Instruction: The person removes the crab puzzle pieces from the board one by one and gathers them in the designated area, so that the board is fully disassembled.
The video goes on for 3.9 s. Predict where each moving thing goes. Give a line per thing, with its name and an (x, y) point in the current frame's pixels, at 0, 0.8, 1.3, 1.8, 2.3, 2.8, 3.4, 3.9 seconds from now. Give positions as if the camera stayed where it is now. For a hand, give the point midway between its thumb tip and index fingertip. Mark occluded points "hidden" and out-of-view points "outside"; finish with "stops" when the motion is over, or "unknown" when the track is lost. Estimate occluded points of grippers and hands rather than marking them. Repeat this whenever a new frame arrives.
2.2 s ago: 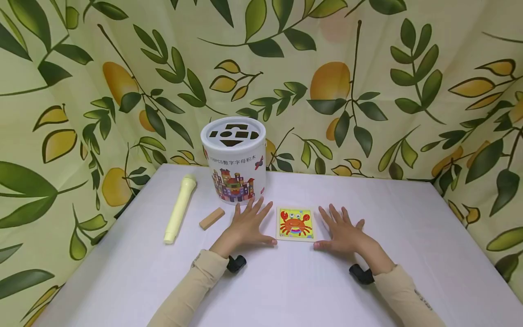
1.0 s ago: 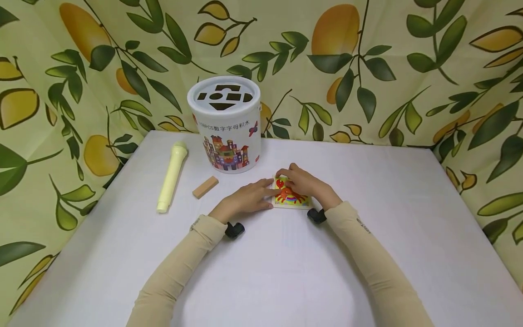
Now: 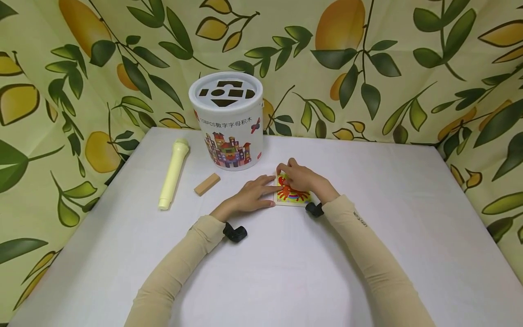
puzzle piece with red crab claw: (282, 181) (283, 179) (291, 171) (323, 174) stops
right hand: (284, 179) (285, 176) (298, 167) (330, 168) (326, 171) (327, 169) (295, 178) (293, 183)

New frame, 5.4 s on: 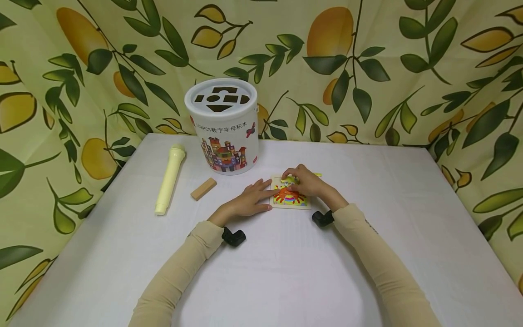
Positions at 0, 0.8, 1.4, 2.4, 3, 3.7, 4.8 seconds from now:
puzzle piece with crab eyes: (288, 182) (290, 180) (323, 173) (330, 177) stops
right hand: (288, 184) (295, 177) (329, 169) (339, 173) (303, 184) (300, 188) (305, 178)

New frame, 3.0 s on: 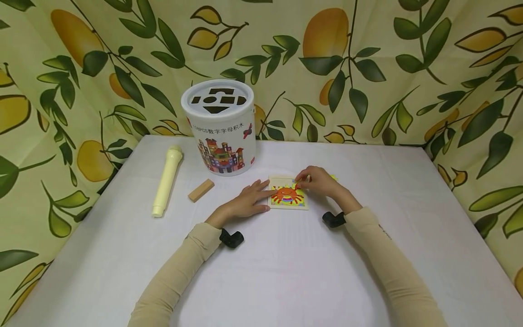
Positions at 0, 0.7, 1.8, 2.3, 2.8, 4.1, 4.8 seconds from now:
puzzle piece with red crab claw: (297, 185) (299, 185) (299, 184) (336, 166) (347, 178) stops
right hand: (300, 185) (298, 188) (302, 178) (344, 161) (355, 174) (294, 186) (284, 188)

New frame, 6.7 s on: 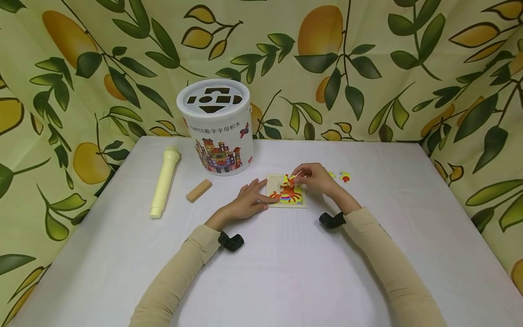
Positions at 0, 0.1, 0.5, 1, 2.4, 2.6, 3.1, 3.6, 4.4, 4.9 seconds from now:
puzzle piece with crab side and legs: (288, 182) (295, 181) (311, 189) (313, 188) hidden hidden hidden hidden (313, 188) (313, 188)
puzzle piece with orange crab body: (286, 191) (286, 191) (286, 191) (286, 191) (285, 189) (285, 189) (286, 188) (287, 187) (326, 188) (329, 189)
right hand: (296, 179) (302, 178) (319, 186) (320, 187) (287, 187) (287, 187) (288, 186) (289, 184) (332, 181) (337, 183)

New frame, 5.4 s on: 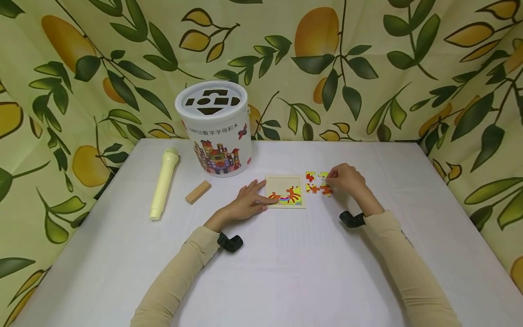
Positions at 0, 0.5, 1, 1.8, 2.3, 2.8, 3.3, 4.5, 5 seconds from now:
puzzle piece with crab side and legs: (295, 191) (295, 191) (293, 191) (294, 190) (305, 186) (340, 188) (344, 191) stops
right hand: (332, 181) (304, 185) (295, 192) (299, 188) (311, 183) (346, 183) (351, 187) (278, 194) (277, 197)

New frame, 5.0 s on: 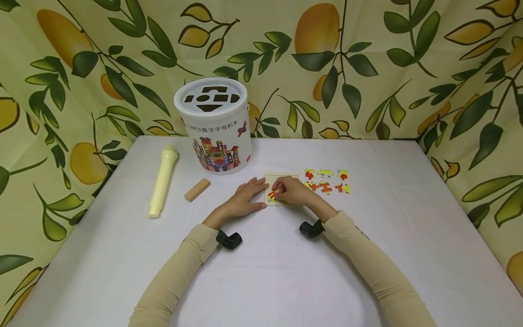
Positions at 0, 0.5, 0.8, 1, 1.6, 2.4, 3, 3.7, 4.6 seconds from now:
corner puzzle piece with crab legs: (272, 195) (272, 195) (273, 194) (278, 191) (314, 201) stops
puzzle piece with rainbow stripes: (283, 197) (283, 197) (283, 197) (283, 197) (283, 197) (283, 197) (283, 196) (283, 197) (336, 193)
right hand: (276, 195) (277, 193) (277, 190) (283, 187) (320, 195) (303, 193) (289, 198) (290, 195) (346, 191)

